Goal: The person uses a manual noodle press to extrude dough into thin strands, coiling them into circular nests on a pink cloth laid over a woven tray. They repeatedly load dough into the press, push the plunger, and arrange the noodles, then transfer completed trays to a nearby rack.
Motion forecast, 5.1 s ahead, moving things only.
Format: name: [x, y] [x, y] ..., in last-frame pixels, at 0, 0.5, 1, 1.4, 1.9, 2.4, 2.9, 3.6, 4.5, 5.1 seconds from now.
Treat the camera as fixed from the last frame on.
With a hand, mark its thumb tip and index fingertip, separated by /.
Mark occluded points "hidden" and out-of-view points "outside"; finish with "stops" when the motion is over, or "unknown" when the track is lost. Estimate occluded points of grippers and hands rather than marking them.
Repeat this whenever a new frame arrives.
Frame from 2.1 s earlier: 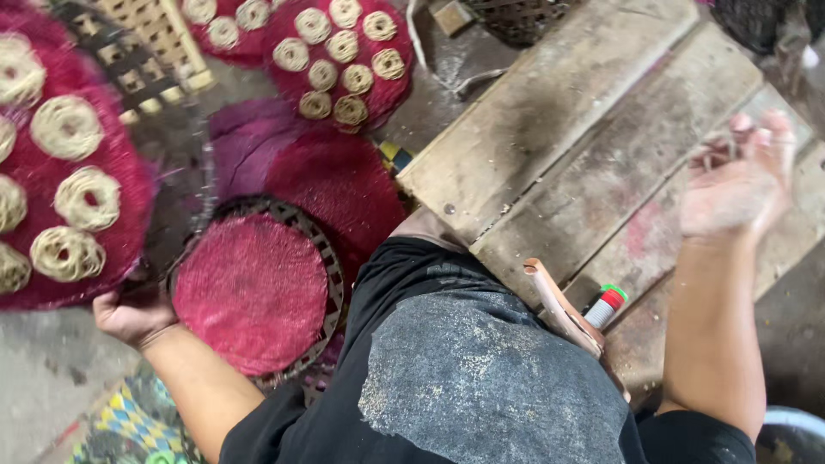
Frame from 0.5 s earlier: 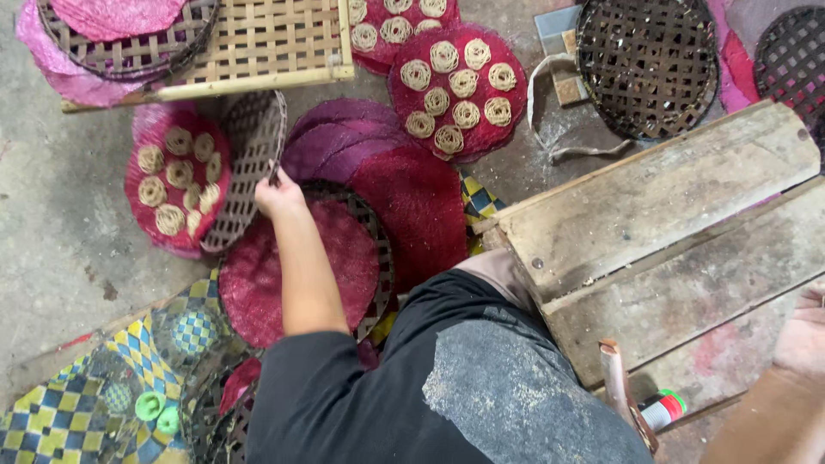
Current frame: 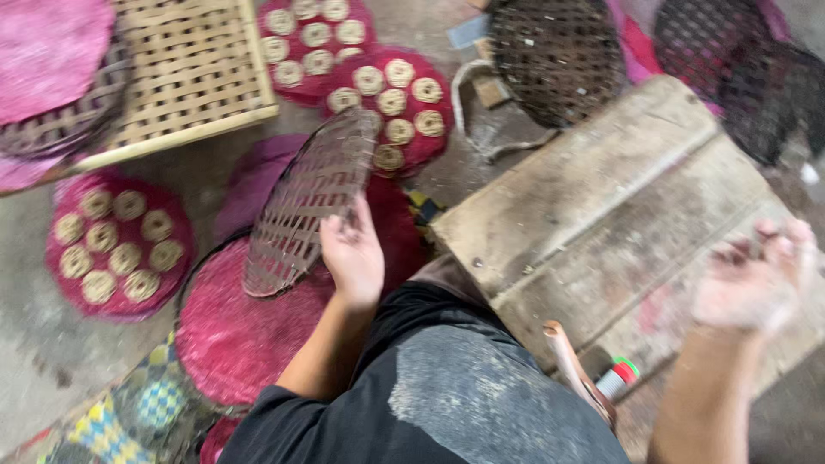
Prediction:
round dark woven tray: [309, 200] [661, 166] [678, 272] [695, 284] stops
round pink mesh cloth: [393, 232] [393, 232] [393, 232] [393, 232] [389, 233] [398, 232] [708, 121] [745, 327] outside outside
wooden lever noodle press: [586, 380] [586, 380] [586, 380] [586, 406] outside outside outside outside outside [719, 431]
left hand: [336, 221]/[340, 206] [543, 257]/[565, 252] [473, 211]/[488, 212] [383, 238]/[374, 219] [382, 233]/[381, 206] [371, 204]/[367, 194] [658, 100]/[682, 74] [671, 276]/[699, 212] [792, 307]/[817, 311] [643, 385]/[708, 359]
right hand: [781, 244]/[785, 237] outside [781, 378]/[807, 378] [598, 454]/[626, 415] outside outside outside outside outside outside

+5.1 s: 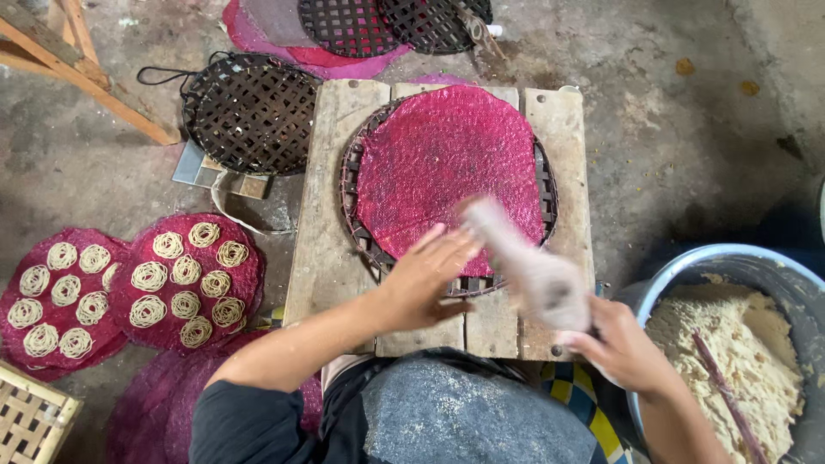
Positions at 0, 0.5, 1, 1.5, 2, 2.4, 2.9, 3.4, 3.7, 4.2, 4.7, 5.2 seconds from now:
wooden lever noodle press: [541, 277] [449, 367] [456, 257] [467, 212] [487, 221] [485, 204] [485, 192] [519, 225] [527, 238] [544, 249] [524, 247] [501, 231]
thin wooden dough stick: [726, 393] [726, 393] [726, 393] [726, 393] [726, 393] [726, 393] [726, 393] [726, 393] [726, 393] [769, 402] [730, 338] [685, 358]
left hand: [471, 307]/[479, 252] [427, 367]/[472, 334] [422, 269]/[449, 265] [478, 235]/[472, 196] [489, 227]/[472, 162] [497, 216]/[455, 142] [490, 203]/[473, 137] [516, 244]/[509, 166] [539, 265]/[543, 226] [546, 285]/[548, 267] [526, 286]/[527, 269] [505, 272]/[503, 249]
right hand: [556, 336]/[560, 318] [518, 383]/[522, 343] [598, 231]/[591, 224] [493, 307]/[483, 288] [516, 234]/[493, 205] [523, 229]/[507, 198] [502, 244]/[488, 226] [549, 267]/[522, 242] [694, 317]/[687, 290] [757, 414]/[769, 405] [715, 345]/[730, 348] [678, 373]/[667, 353]

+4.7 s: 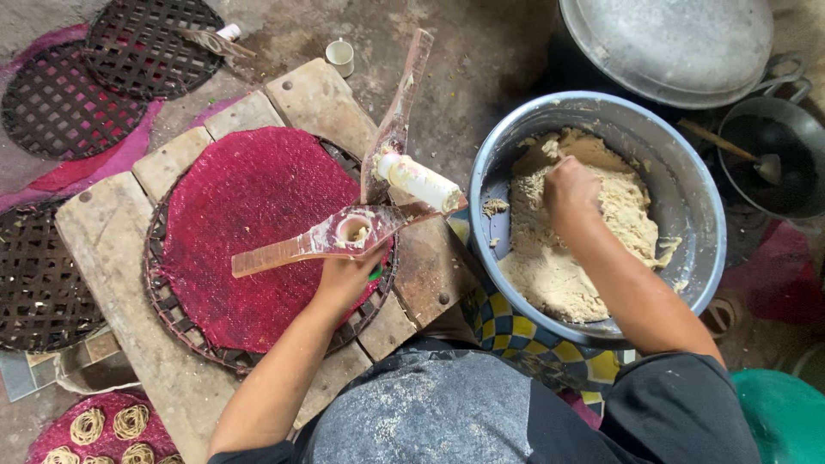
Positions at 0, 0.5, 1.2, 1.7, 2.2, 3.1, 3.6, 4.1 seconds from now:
wooden lever noodle press: [361, 219] [328, 222] [313, 258] [330, 257] [318, 275] [331, 254] [336, 254] [340, 225]
thin wooden dough stick: [565, 174] [543, 215] [618, 200] [612, 227] [612, 227] [608, 181] [524, 192] [604, 249]
small lump of dough: hidden hidden hidden hidden hidden hidden [514, 180] [518, 215]
left hand: [385, 252]/[378, 235] [357, 255]/[345, 235] [338, 287]/[327, 266] [355, 291]/[344, 269] [347, 305]/[338, 285] [358, 289]/[358, 275] [360, 286]/[357, 269] [368, 246]/[350, 208]
right hand: [560, 186]/[571, 181] [544, 231]/[530, 219] [597, 242]/[616, 200] [517, 254]/[527, 201] [483, 223]/[481, 224] [632, 215]/[632, 200] [526, 212]/[530, 214] [583, 245]/[573, 236]

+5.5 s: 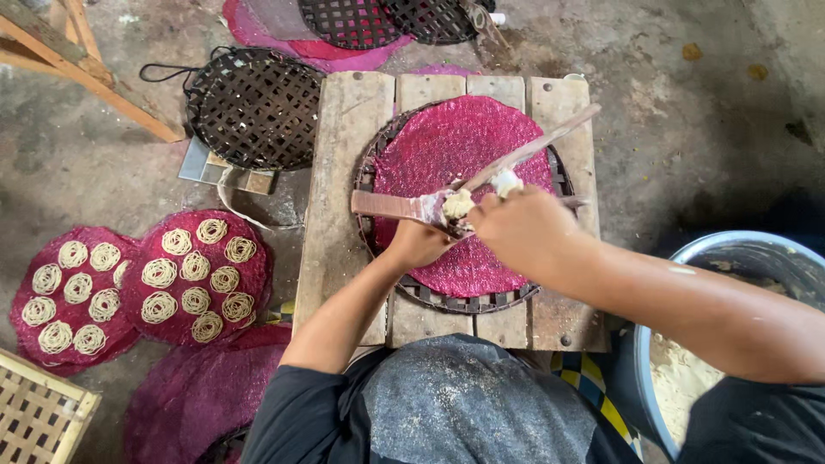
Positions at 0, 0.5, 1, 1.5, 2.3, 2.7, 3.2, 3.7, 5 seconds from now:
wooden lever noodle press: [454, 200] [435, 188] [409, 158] [415, 181] [390, 186] [370, 180] [395, 173] [406, 190] [459, 287]
thin wooden dough stick: [528, 204] [523, 200] [480, 218] [484, 201] [536, 191] [496, 167] stops
small lump of dough: [458, 204] [437, 191] [426, 176] [428, 192] [389, 191] [366, 191] [393, 181] [403, 197] hidden
left hand: [466, 225]/[466, 195] [450, 209]/[447, 179] [424, 170]/[412, 130] [423, 203]/[399, 137] [403, 202]/[392, 178] [390, 200]/[382, 182] [411, 189]/[395, 152] [419, 205]/[408, 175] [452, 309]/[466, 290]
right hand: [501, 220]/[494, 208] [519, 221]/[511, 209] [483, 234]/[474, 214] [484, 206]/[480, 205] [519, 198]/[513, 189] [468, 190]/[464, 179] [418, 205]/[408, 190] [441, 219]/[406, 203] [479, 320]/[485, 282]

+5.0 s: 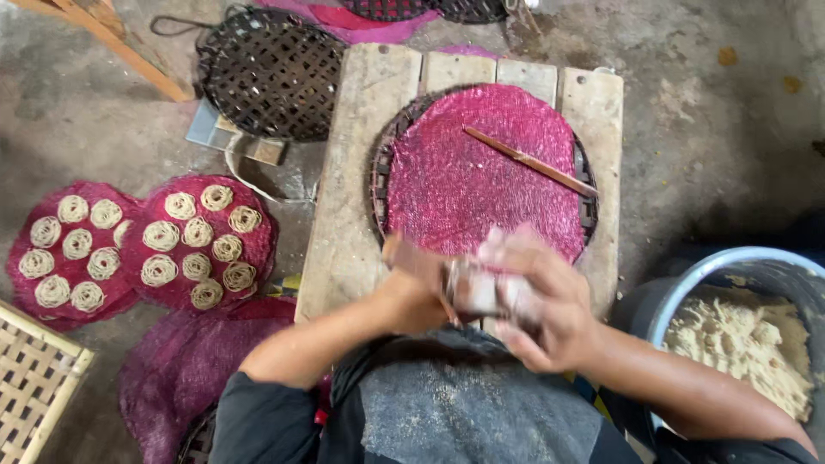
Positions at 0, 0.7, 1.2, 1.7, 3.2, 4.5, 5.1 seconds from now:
wooden lever noodle press: [480, 289] [795, 338] [809, 324] [513, 231] [489, 176] [451, 147] [460, 124]
thin wooden dough stick: [530, 161] [551, 166] [695, 371] stops
left hand: [467, 308]/[484, 290] [547, 160]/[552, 157] [701, 222]/[728, 188] [389, 166]/[437, 126] [392, 112]/[441, 116] [336, 82]/[366, 86] [342, 61]/[375, 63]
right hand: [501, 327]/[513, 290] [810, 386]/[757, 308] outside/[758, 291] [586, 247]/[528, 257] [543, 200]/[523, 223] [490, 147]/[494, 187] [493, 130]/[510, 172]

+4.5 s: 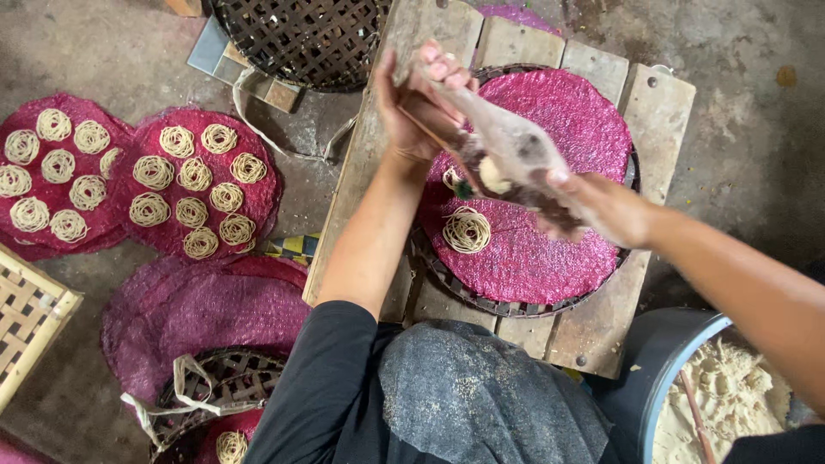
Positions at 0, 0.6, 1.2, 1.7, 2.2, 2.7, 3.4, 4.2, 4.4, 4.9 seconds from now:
round pink mesh cloth: [526, 186] [526, 186] [526, 186] [526, 186] [526, 186] [510, 188] [512, 197] stops
wooden lever noodle press: [509, 155] [525, 129] [534, 109] [655, 203] [811, 461] [780, 317] [494, 200] [497, 187] [492, 166] [509, 155]
coiled noodle nest: [456, 178] [456, 178] [456, 178] [469, 182] [690, 389] hidden hidden hidden hidden hidden
left hand: [390, 50]/[426, 62] [402, 26]/[442, 37] [450, 113]/[453, 98] [461, 183]/[486, 172] [641, 190]/[679, 181] [445, 146]/[428, 88] [362, 101]/[404, 122] [365, 103]/[406, 120] [368, 87]/[421, 92] [432, 168]/[435, 140]
right hand: [556, 166]/[540, 203] [563, 146]/[562, 189] [573, 147]/[555, 154] [709, 293]/[631, 222] outside/[815, 413] outside/[729, 323] [535, 217]/[533, 256] [535, 201]/[548, 239] [534, 191]/[542, 213] [547, 187]/[539, 187]

